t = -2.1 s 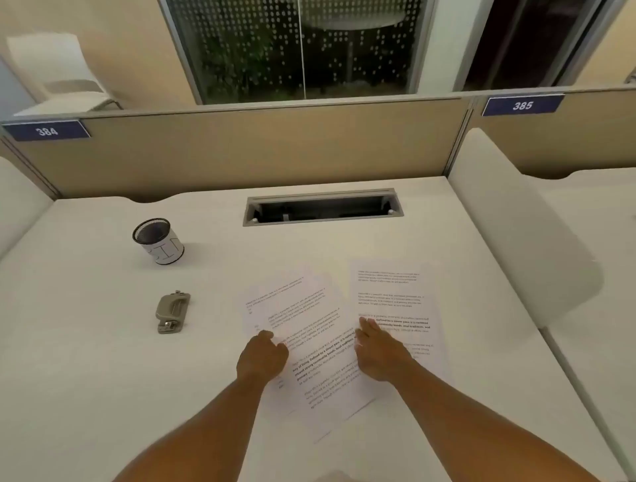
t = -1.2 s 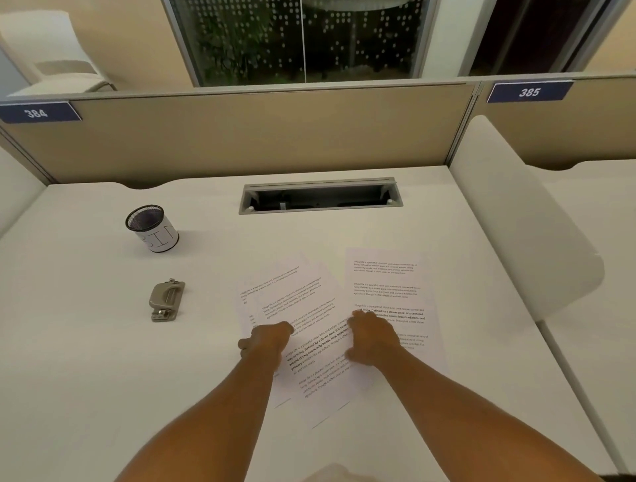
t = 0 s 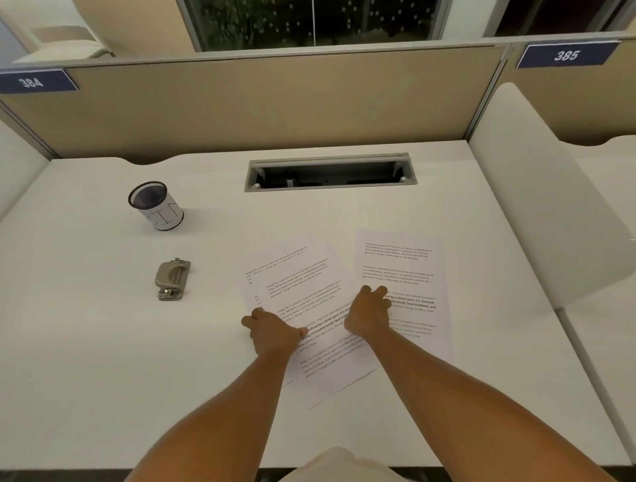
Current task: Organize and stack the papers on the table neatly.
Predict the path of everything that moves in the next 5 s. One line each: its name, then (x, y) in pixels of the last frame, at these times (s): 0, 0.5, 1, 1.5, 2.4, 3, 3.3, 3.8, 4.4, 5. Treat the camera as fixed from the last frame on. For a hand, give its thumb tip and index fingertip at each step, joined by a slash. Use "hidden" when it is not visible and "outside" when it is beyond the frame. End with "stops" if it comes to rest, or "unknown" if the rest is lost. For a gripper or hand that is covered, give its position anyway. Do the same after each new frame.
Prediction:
stack of printed papers: (311, 320) (310, 316) (310, 317) (314, 309) (324, 292) (304, 272) (295, 263) (299, 289) (306, 299) (306, 298)
printed paper sheet: (402, 293) (387, 295) (382, 284) (382, 284) (382, 284) (382, 284) (382, 284) (382, 284) (379, 291) (379, 292)
left hand: (309, 330)/(263, 318) (308, 310)/(269, 319) (302, 321)/(263, 317) (280, 307)/(245, 315) (278, 296)/(261, 296) (254, 270)/(260, 270) (250, 259)/(260, 257) (255, 259)/(277, 271) (273, 282)/(273, 280) (269, 280)/(268, 276)
right hand: (354, 319)/(369, 294) (350, 320)/(361, 297) (325, 321)/(344, 295) (329, 299)/(339, 288) (374, 280)/(370, 276) (341, 265)/(341, 260) (328, 257)/(333, 248) (334, 284)/(330, 273) (384, 282)/(415, 276) (394, 282)/(417, 276)

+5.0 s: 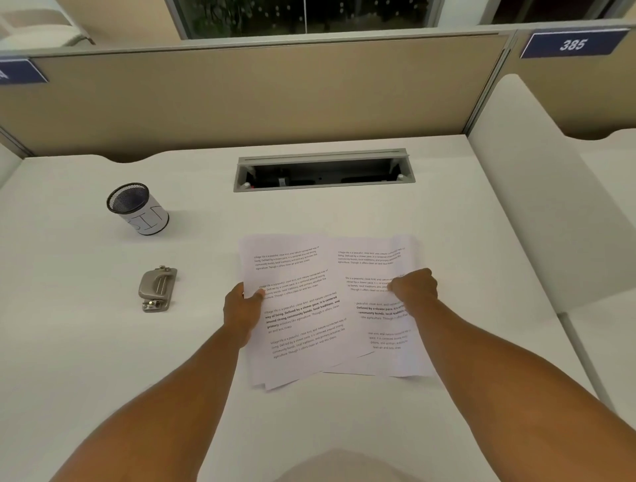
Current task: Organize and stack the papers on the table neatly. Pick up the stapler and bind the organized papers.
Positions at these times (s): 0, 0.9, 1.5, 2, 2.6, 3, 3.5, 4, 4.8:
stack of printed papers: (300, 307) (283, 296) (316, 271) (315, 266) (324, 231) (324, 239) (322, 242) (320, 248) (340, 204)
printed paper sheet: (378, 303) (334, 223) hidden hidden hidden hidden hidden hidden hidden
left hand: (260, 289)/(260, 284) (246, 272)/(246, 267) (271, 258)/(281, 257) (281, 251)/(282, 246) (290, 233)/(292, 219) (290, 245)/(291, 229) (289, 248)/(289, 236) (284, 251)/(282, 237) (276, 245)/(267, 236)
right hand: (392, 288)/(416, 281) (370, 213)/(376, 206) (351, 239)/(359, 239) (337, 246)/(345, 230) (348, 228)/(359, 213) (356, 245)/(359, 229) (358, 252)/(360, 235) (359, 251)/(359, 237) (364, 236)/(371, 217)

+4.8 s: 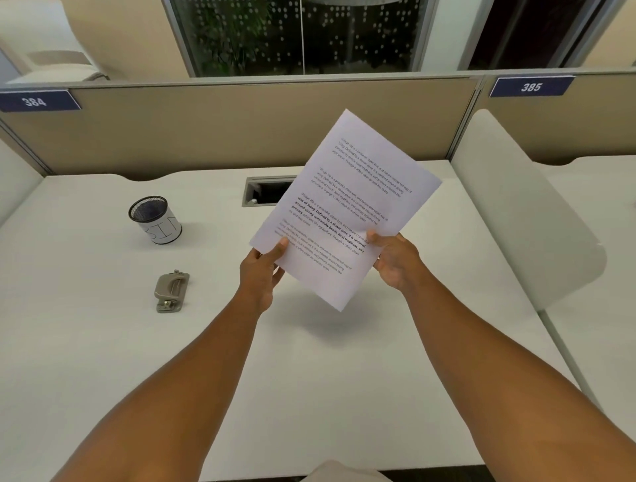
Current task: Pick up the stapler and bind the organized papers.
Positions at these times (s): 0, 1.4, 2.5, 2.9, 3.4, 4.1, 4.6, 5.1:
stack of printed papers: (343, 209) (320, 250) (321, 261) (319, 259) (317, 259) (334, 233) (320, 211) (302, 204)
left hand: (287, 243)/(278, 237) (275, 252)/(267, 238) (273, 261)/(270, 250) (272, 259)/(268, 248) (271, 264)/(267, 253) (264, 239)/(256, 232) (285, 229)/(277, 220) (283, 220)/(276, 211)
right hand: (364, 236)/(369, 221) (370, 259)/(372, 244) (379, 259)/(379, 247) (377, 261)/(379, 247) (375, 260)/(376, 249) (391, 240)/(390, 235) (375, 237)/(378, 232) (366, 248)/(372, 236)

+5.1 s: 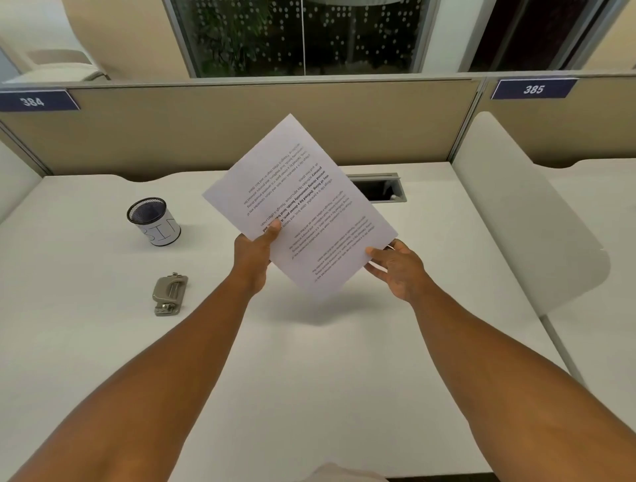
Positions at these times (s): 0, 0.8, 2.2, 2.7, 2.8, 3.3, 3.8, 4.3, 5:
stack of printed papers: (302, 208) (323, 234) (321, 241) (321, 241) (326, 235) (344, 195) (333, 195) (318, 221) (325, 236)
left hand: (282, 224)/(275, 214) (297, 237)/(294, 223) (290, 236)/(291, 227) (288, 243)/(288, 233) (288, 242)/(287, 234) (277, 234)/(274, 230) (288, 229)/(283, 220) (270, 234)/(267, 227) (273, 238)/(269, 228)
right hand: (366, 252)/(372, 240) (359, 260)/(359, 244) (357, 251)/(360, 237) (355, 243)/(358, 232) (358, 239)/(361, 228) (367, 225)/(373, 213) (353, 233)/(360, 217) (375, 242)/(386, 235) (372, 258)/(379, 243)

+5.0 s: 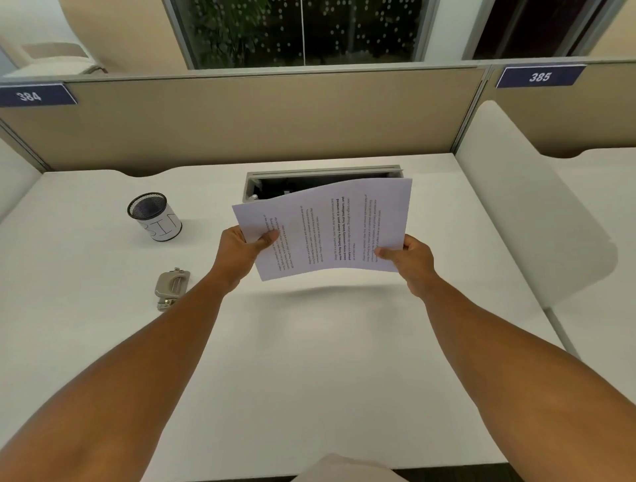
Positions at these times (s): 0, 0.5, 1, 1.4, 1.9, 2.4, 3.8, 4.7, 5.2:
stack of printed papers: (327, 230) (328, 251) (326, 251) (324, 249) (325, 250) (329, 248) (315, 201) (320, 242) (330, 259)
left hand: (274, 232)/(270, 222) (279, 242)/(273, 230) (278, 240)/(274, 230) (275, 237)/(271, 228) (276, 239)/(272, 228) (271, 244)/(267, 235) (295, 216)/(290, 209) (296, 235)/(297, 230) (305, 248)/(305, 246)
right hand: (375, 252)/(382, 236) (374, 258)/(382, 246) (375, 254)/(382, 242) (375, 249)/(382, 237) (377, 249)/(382, 236) (382, 238)/(384, 231) (364, 239)/(367, 222) (363, 248)/(364, 241) (360, 253)/(361, 247)

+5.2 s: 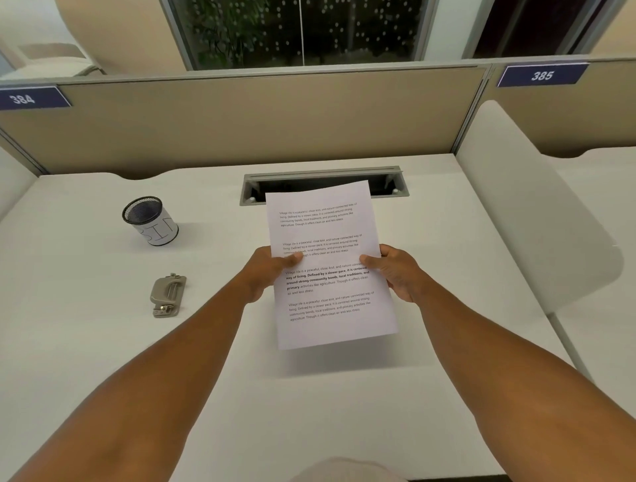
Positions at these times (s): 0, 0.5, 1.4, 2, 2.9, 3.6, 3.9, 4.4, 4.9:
stack of printed papers: (328, 264) (325, 263) (307, 267) (307, 262) (328, 256) (328, 252) (327, 254) (331, 261) (339, 277)
metal hole punch (stapler): (168, 294) (168, 294) (169, 294) (181, 288) (259, 260) (275, 255) (276, 257) (280, 263) (290, 276)
left hand: (303, 254)/(303, 251) (236, 258)/(239, 256) (158, 283)/(151, 290) (169, 273)/(174, 293) (253, 245)/(251, 257) (268, 240)/(267, 255) (270, 243)/(269, 256) (276, 248)/(275, 262) (287, 262)/(281, 277)
right hand: (359, 259)/(359, 252) (355, 259)/(356, 253) (333, 263)/(333, 258) (334, 258)/(334, 252) (356, 255)/(357, 248) (355, 250)/(356, 244) (354, 252)/(355, 246) (356, 258)/(358, 253) (363, 273)/(364, 267)

